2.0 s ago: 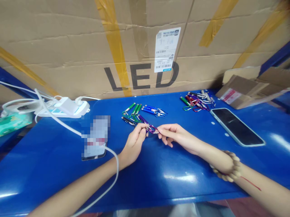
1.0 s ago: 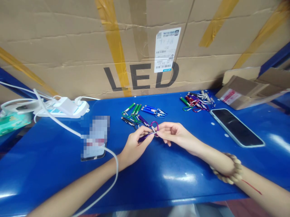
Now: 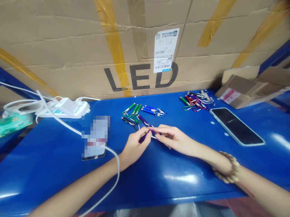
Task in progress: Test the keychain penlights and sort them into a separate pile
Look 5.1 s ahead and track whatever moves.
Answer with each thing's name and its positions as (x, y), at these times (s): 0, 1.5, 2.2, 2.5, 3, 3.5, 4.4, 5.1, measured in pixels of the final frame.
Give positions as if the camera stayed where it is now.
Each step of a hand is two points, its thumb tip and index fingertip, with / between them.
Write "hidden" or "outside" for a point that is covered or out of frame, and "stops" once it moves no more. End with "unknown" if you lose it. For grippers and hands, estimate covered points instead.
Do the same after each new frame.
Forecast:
purple penlight body: (143, 138) (152, 142) (150, 136) (152, 131) (150, 136) (145, 129) (141, 129) (149, 133)
purple carabiner with end cap: (153, 133) (157, 125) (170, 117) stops
silver button battery: hidden hidden hidden hidden hidden (151, 136) (151, 136) (155, 129)
left hand: (151, 132)/(152, 137) (157, 141)/(158, 141) (151, 136)/(151, 135) (151, 133)/(152, 134) (152, 137)/(156, 135) (146, 129)/(150, 127) (140, 130)/(151, 128) (149, 134)/(149, 139)
right hand: (155, 136)/(146, 129) (158, 128)/(152, 124) (150, 133)/(150, 133) (152, 128)/(151, 130) (161, 128)/(159, 130) (162, 131)/(158, 129) (155, 140)/(151, 135) (160, 132)/(155, 130)

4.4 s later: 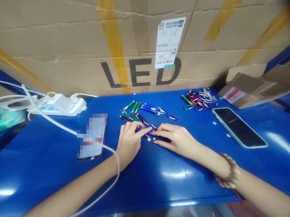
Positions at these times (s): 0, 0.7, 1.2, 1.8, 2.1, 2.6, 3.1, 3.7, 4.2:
purple penlight body: (140, 129) (148, 133) (148, 135) (147, 134) (147, 133) (148, 134) (150, 136) (149, 135) (143, 130)
silver button battery: (149, 139) (156, 131) (153, 135) hidden hidden hidden hidden hidden hidden
left hand: (139, 130)/(151, 128) (149, 134)/(148, 140) (150, 136)/(151, 139) (147, 134)/(151, 137) (147, 133)/(150, 135) (149, 134)/(152, 136) (152, 136)/(153, 138) (151, 137)/(153, 136) (147, 130)/(146, 135)
right hand: (154, 141)/(150, 135) (160, 134)/(155, 131) (159, 138)/(153, 136) (163, 135)/(161, 131) (156, 141)/(156, 137) (157, 138)/(157, 137) (160, 139)/(156, 136) (159, 139)/(154, 136) (157, 137)/(152, 132)

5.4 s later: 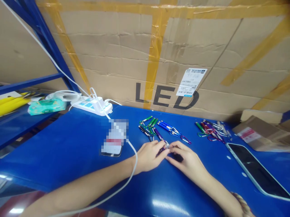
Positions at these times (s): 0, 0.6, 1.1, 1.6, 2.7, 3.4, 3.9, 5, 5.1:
purple penlight body: (163, 148) (164, 151) (166, 152) (168, 153) (168, 152) (169, 155) (170, 159) (169, 156) (169, 156)
silver button battery: (176, 144) (176, 144) (176, 144) (176, 144) (177, 146) (175, 149) (176, 154) stops
left hand: (167, 150)/(165, 152) (167, 152)/(163, 153) (167, 153)/(163, 155) (168, 152)/(166, 156) (169, 154)/(167, 156) (170, 156)/(166, 159) (171, 160)/(166, 160) (171, 157)/(166, 161) (171, 157)/(166, 161)
right hand: (167, 155)/(166, 154) (174, 149)/(170, 146) (176, 154)/(168, 149) (176, 156)/(173, 155) (177, 148)/(176, 149) (176, 151)/(174, 154) (179, 157)/(176, 159) (176, 155)/(174, 159) (175, 154)/(176, 162)

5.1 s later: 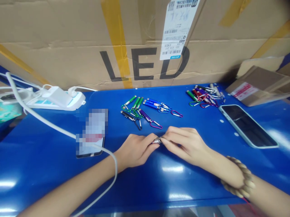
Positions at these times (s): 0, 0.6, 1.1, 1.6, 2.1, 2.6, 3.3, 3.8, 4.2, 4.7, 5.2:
purple penlight body: (156, 141) (156, 139) (156, 140) (155, 140) (157, 143) (157, 141) (140, 124) (135, 121) (138, 122) (141, 127) (143, 131)
purple carabiner with end cap: (176, 113) (176, 113) (176, 113) (176, 113) (176, 113) (176, 113) (176, 113) (176, 113) (177, 117) (165, 128) (158, 130)
silver button battery: (161, 139) (161, 137) (165, 134) (161, 138) (162, 142) hidden hidden hidden hidden hidden hidden
left hand: (157, 144)/(154, 147) (159, 142)/(154, 142) (158, 142)/(155, 145) (158, 142)/(154, 145) (159, 145)/(154, 147) (159, 143)/(154, 144) (144, 124)/(141, 132) (141, 119)/(141, 122) (144, 120)/(144, 126) (151, 128)/(146, 132) (153, 131)/(146, 136)
right hand: (162, 139)/(165, 146) (162, 138)/(160, 137) (169, 132)/(165, 137) (164, 136)/(161, 140) (163, 141)/(165, 146) (159, 138)/(166, 150) (163, 130)/(162, 130) (180, 112)/(178, 109) (179, 118)/(179, 120) (161, 138)/(165, 132) (157, 139)/(156, 126)

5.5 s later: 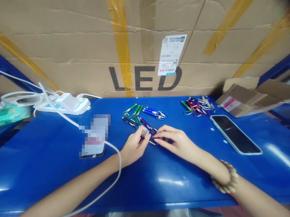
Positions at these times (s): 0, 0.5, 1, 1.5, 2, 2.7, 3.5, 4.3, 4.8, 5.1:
purple carabiner with end cap: (154, 140) (154, 140) (154, 142) (154, 140) (154, 139) (156, 131) (160, 135) (162, 135) (160, 132) (159, 136)
left hand: (149, 134)/(145, 139) (151, 133)/(147, 138) (150, 132)/(144, 137) (149, 133)/(144, 137) (149, 134)/(145, 139) (147, 131)/(146, 137) (152, 137)/(155, 134) (155, 137)/(148, 134) (153, 130)/(143, 129) (152, 131)/(152, 134)
right hand: (156, 141)/(151, 139) (156, 141)/(153, 140) (156, 144)/(149, 136) (154, 145)/(152, 141) (155, 143)/(150, 137) (159, 134)/(156, 136) (157, 140)/(153, 122) (155, 137)/(153, 135) (157, 133)/(152, 130) (155, 137)/(152, 129)

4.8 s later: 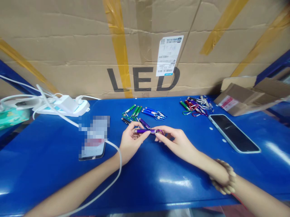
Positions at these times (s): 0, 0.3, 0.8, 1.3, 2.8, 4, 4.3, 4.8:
purple penlight body: (145, 131) (146, 134) (152, 137) (153, 137) (151, 141) (152, 140) (155, 144) (153, 145)
left hand: (151, 131)/(142, 130) (151, 132)/(151, 134) (146, 131)/(146, 128) (136, 127)/(141, 127) (138, 127)/(142, 129) stops
right hand: (156, 134)/(151, 131) (154, 137)/(151, 130) (153, 141)/(146, 139) (153, 141)/(148, 137) (153, 142)/(146, 142) (152, 142)/(148, 141) (152, 146)/(151, 146) (152, 146)/(149, 147)

